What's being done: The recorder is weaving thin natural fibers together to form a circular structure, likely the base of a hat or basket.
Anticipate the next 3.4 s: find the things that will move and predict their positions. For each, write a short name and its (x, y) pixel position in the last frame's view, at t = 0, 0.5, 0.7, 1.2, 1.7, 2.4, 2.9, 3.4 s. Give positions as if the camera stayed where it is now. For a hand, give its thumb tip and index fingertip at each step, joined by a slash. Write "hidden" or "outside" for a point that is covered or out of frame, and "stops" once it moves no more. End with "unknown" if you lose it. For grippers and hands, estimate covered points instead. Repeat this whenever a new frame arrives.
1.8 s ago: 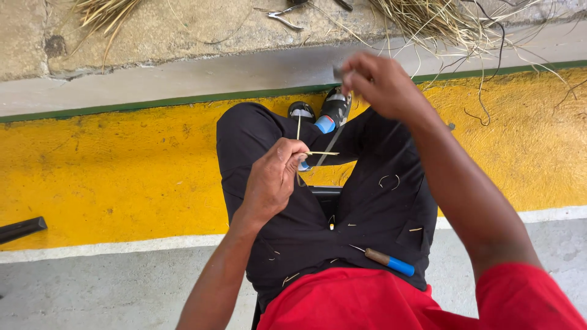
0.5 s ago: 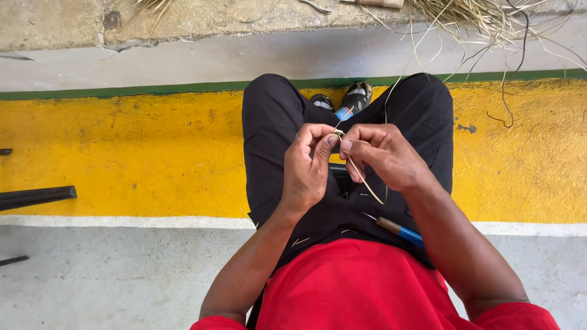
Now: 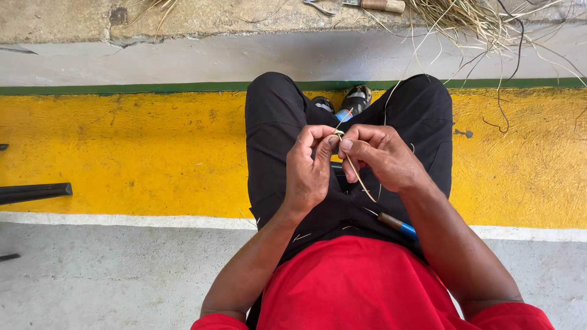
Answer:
thin fiber strand with small woven knot: (338, 134) (338, 134) (337, 134) (337, 133) (336, 135) (342, 145) (335, 157) (339, 161)
left hand: (335, 136)/(335, 135) (333, 136)/(334, 135) (333, 136)/(333, 135) (332, 136)/(330, 133) (331, 136)/(330, 132) (338, 145)/(336, 141) (334, 160)/(336, 157) (333, 166)/(339, 163)
right hand: (345, 143)/(346, 156) (345, 142)/(344, 153) (345, 142)/(343, 152) (345, 139)/(341, 150) (345, 135)/(338, 147) (352, 129)/(348, 127) (382, 56)/(369, 81) (341, 131)/(345, 142)

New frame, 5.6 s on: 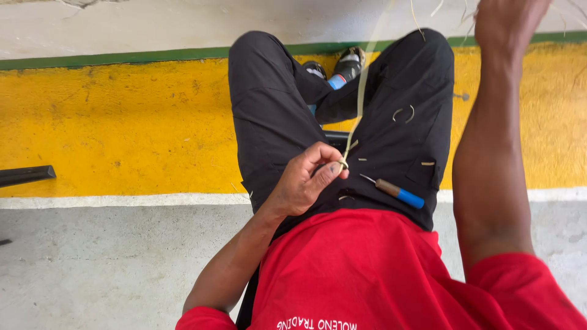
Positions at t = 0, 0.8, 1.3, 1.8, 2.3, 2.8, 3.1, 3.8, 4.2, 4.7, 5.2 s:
thin fiber strand with small woven knot: (344, 162) (327, 143) (335, 149) (332, 147) (329, 140) (332, 123) (314, 114) (328, 96) (265, 90) (307, 121) (155, 92)
left hand: (338, 168)/(342, 168) (327, 150)/(328, 150) (334, 160)/(336, 151) (324, 151)/(331, 146) (321, 144)/(328, 140) (329, 146)/(321, 147) (293, 134)/(289, 131) (292, 112)/(292, 100) (216, 83)/(211, 75) (302, 113)/(306, 113) (162, 82)/(170, 89)
right hand: outside/(481, 3) (333, 160)/(341, 144) (339, 162)/(345, 149) (330, 158)/(339, 147) (325, 154)/(333, 144) (324, 130)/(327, 129) outside (364, 95)/(356, 114) (378, 123)/(361, 123) (324, 129)/(326, 135) (497, 163)/(493, 179)

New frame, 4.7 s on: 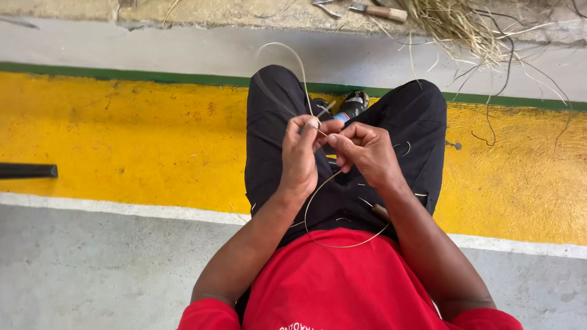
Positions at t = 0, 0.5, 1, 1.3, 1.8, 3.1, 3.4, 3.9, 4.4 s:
thin fiber strand with small woven knot: (317, 128) (183, 86) (309, 104) (340, 123) (341, 126) (351, 132) (353, 132) (354, 142) (355, 149)
left hand: (314, 120)/(317, 121) (184, 81)/(191, 87) (301, 105)/(303, 104) (336, 120)/(341, 120) (340, 124)/(344, 124) (347, 129)/(353, 128) (348, 132)/(354, 129) (341, 135)/(352, 136) (337, 150)/(346, 151)
right hand: (333, 136)/(334, 143) (490, 175)/(487, 189) (456, 153)/(454, 146) (358, 159)/(358, 155) (367, 133)/(372, 132) (354, 143)/(355, 136) (356, 146)/(353, 135) (357, 131)/(350, 127) (457, 82)/(454, 88)

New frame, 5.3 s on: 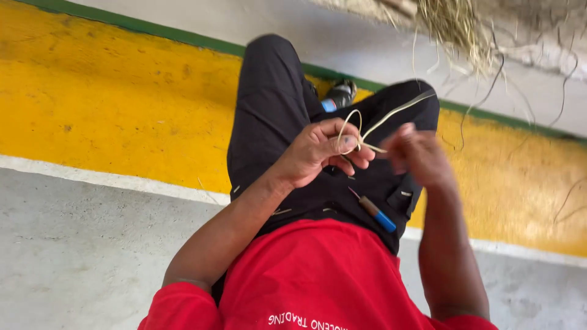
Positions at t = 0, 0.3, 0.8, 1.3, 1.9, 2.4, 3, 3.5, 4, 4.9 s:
thin fiber strand with small woven knot: (360, 142) (362, 153) (363, 152) (354, 137) (352, 145) (347, 137) (346, 148) (337, 156) (349, 171) (351, 190)
left hand: (350, 142)/(358, 144) (351, 149)/(360, 152) (354, 147)/(362, 153) (346, 133)/(353, 136) (349, 148)/(350, 146) (341, 138)/(345, 138) (342, 145)/(338, 138) (338, 157)/(335, 152) (349, 170)/(350, 167) (350, 190)/(355, 194)
right hand: (411, 122)/(394, 145) (400, 101)/(386, 123) (378, 127)/(367, 147) (401, 127)/(390, 133) (357, 150)/(359, 141) (348, 151)/(355, 143) (354, 151)/(354, 154) (343, 154)/(343, 146) (351, 138)/(342, 154) (347, 121)/(351, 137)

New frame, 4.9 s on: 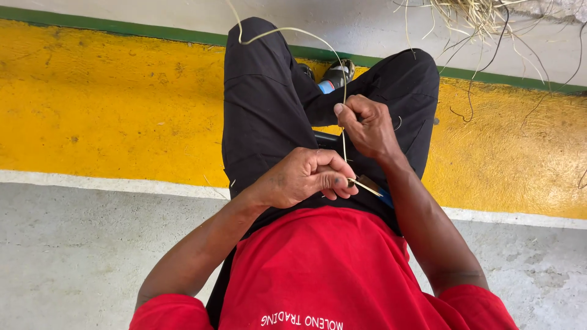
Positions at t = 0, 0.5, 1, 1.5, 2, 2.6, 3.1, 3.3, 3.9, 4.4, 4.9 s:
thin fiber strand with small woven knot: (348, 176) (331, 145) (344, 161) (347, 166) (347, 161) (327, 145) (280, 80) (273, 81) (301, 68) (299, 76) (299, 78)
left hand: (344, 177)/(350, 181) (330, 151)/(334, 132) (341, 169)/(348, 157) (346, 174)/(352, 171) (347, 165)/(346, 152) (328, 147)/(326, 146) (277, 86)/(278, 80) (274, 86)/(274, 83) (303, 71)/(298, 63) (302, 77)/(298, 71) (302, 80)/(300, 72)
right hand: (338, 105)/(345, 121) (346, 160)/(349, 147) (346, 171)/(353, 174) (339, 141)/(358, 148) (350, 122)/(354, 139) (354, 104)/(353, 99) unknown

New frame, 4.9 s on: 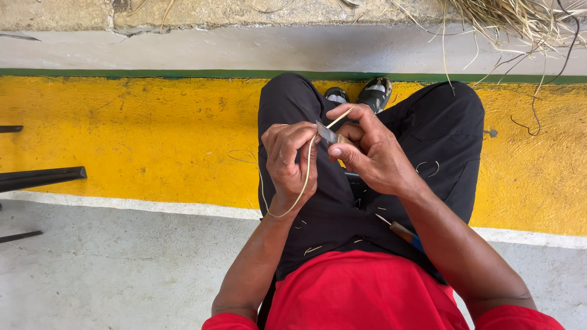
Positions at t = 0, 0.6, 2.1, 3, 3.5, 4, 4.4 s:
thin fiber strand with small woven knot: (316, 136) (294, 120) (334, 145) (354, 181) (315, 152) (280, 129) (338, 166)
small knife with wooden handle: (332, 137) (390, 88) (408, 3) stops
left hand: (319, 136)/(315, 131) (293, 126)/(289, 118) (329, 149)/(336, 149) (350, 181)/(354, 182) (293, 163)/(290, 162) (277, 135)/(279, 135) (330, 167)/(336, 164)
right hand: (330, 149)/(333, 116) (389, 94)/(392, 76) (336, 156)/(339, 137) (355, 148)/(371, 164) (513, 55)/(498, 60) outside (352, 163)/(349, 166)

